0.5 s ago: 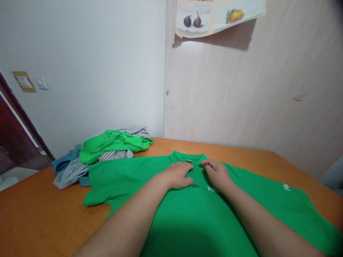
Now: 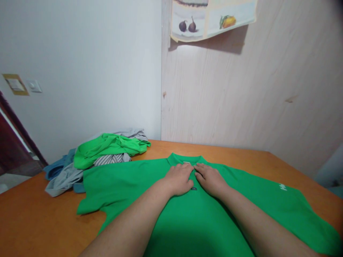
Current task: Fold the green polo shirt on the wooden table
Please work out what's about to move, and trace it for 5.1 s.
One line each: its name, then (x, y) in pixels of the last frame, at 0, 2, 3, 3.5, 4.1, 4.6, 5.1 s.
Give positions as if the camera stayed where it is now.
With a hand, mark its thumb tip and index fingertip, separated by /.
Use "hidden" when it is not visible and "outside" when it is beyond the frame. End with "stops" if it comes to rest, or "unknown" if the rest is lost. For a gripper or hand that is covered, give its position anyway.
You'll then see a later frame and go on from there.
right hand: (196, 174)/(193, 167) (231, 166)/(231, 164) (217, 171)/(223, 164) (207, 170)/(211, 162) (248, 178)/(254, 174) (255, 179)/(261, 175) (223, 181)/(224, 172)

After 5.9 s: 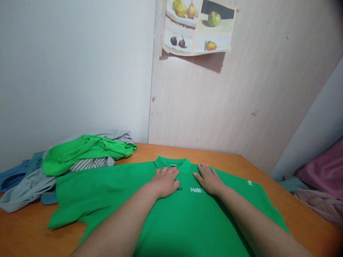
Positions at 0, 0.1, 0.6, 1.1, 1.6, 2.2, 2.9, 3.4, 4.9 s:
green polo shirt: (180, 213) (180, 212) (181, 211) (178, 209) (178, 208) (173, 208) (171, 208) (168, 207) (158, 215)
left hand: (180, 182)/(180, 172) (180, 182)/(179, 172) (180, 183)/(180, 172) (179, 185)/(181, 173) (170, 178)/(173, 177) (164, 170)/(167, 165) (168, 172)/(160, 164) (168, 173)/(157, 162) (130, 192)/(132, 188)
right hand: (195, 174)/(200, 166) (194, 173)/(199, 166) (185, 172)/(188, 164) (180, 178)/(178, 170) (178, 178)/(177, 169) (172, 182)/(172, 172) unknown

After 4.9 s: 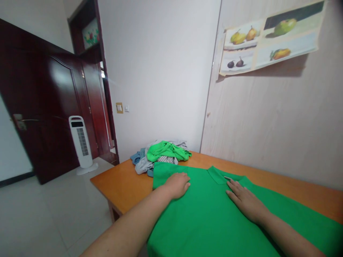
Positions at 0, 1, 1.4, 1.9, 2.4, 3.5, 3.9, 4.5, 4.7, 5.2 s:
green polo shirt: (212, 217) (213, 221) (213, 222) (212, 221) (212, 221) (215, 224) (216, 225) (216, 221) (215, 220) (215, 216)
left hand: (190, 186)/(190, 183) (156, 171)/(155, 168) (161, 174)/(157, 175) (166, 158)/(165, 159) (183, 158)/(182, 159) (175, 203)/(183, 201) (175, 204)/(182, 204) (196, 199)/(199, 195) (196, 203)/(197, 195) (185, 170)/(184, 173)

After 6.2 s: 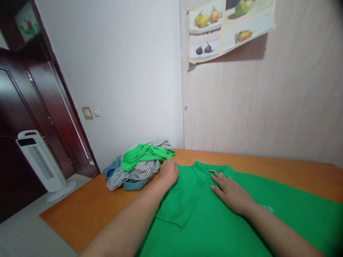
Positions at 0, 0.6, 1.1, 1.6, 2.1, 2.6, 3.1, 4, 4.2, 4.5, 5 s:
green polo shirt: (206, 216) (206, 218) (206, 218) (208, 218) (207, 222) (206, 227) (213, 225) (223, 225) (223, 226) (224, 228) (226, 238)
left hand: (176, 166)/(176, 167) (181, 176)/(176, 169) (195, 187)/(191, 177) (212, 199)/(206, 184) (193, 189)/(193, 182) (184, 207)/(184, 195) (200, 196)/(195, 197) (224, 197)/(218, 184) (233, 206)/(222, 187) unknown

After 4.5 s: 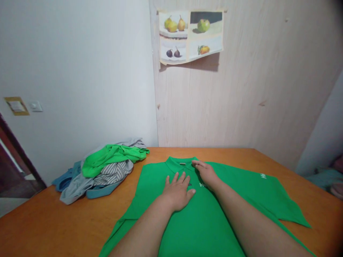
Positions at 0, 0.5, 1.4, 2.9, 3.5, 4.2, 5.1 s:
green polo shirt: (192, 211) (193, 217) (202, 216) (196, 216) (196, 219) (195, 216) (191, 210)
right hand: (197, 165)/(191, 162) (206, 163)/(203, 162) (270, 178)/(271, 181) (214, 183)/(213, 179) (233, 171)/(228, 168) (240, 189)/(239, 180) (212, 172)/(217, 166)

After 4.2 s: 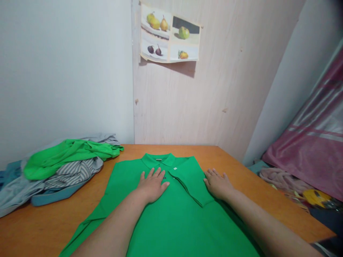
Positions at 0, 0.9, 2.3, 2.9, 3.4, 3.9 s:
right hand: (205, 179)/(205, 172) (185, 167)/(189, 162) (176, 183)/(179, 173) (192, 188)/(193, 179) (186, 200)/(186, 183) (186, 195)/(186, 180)

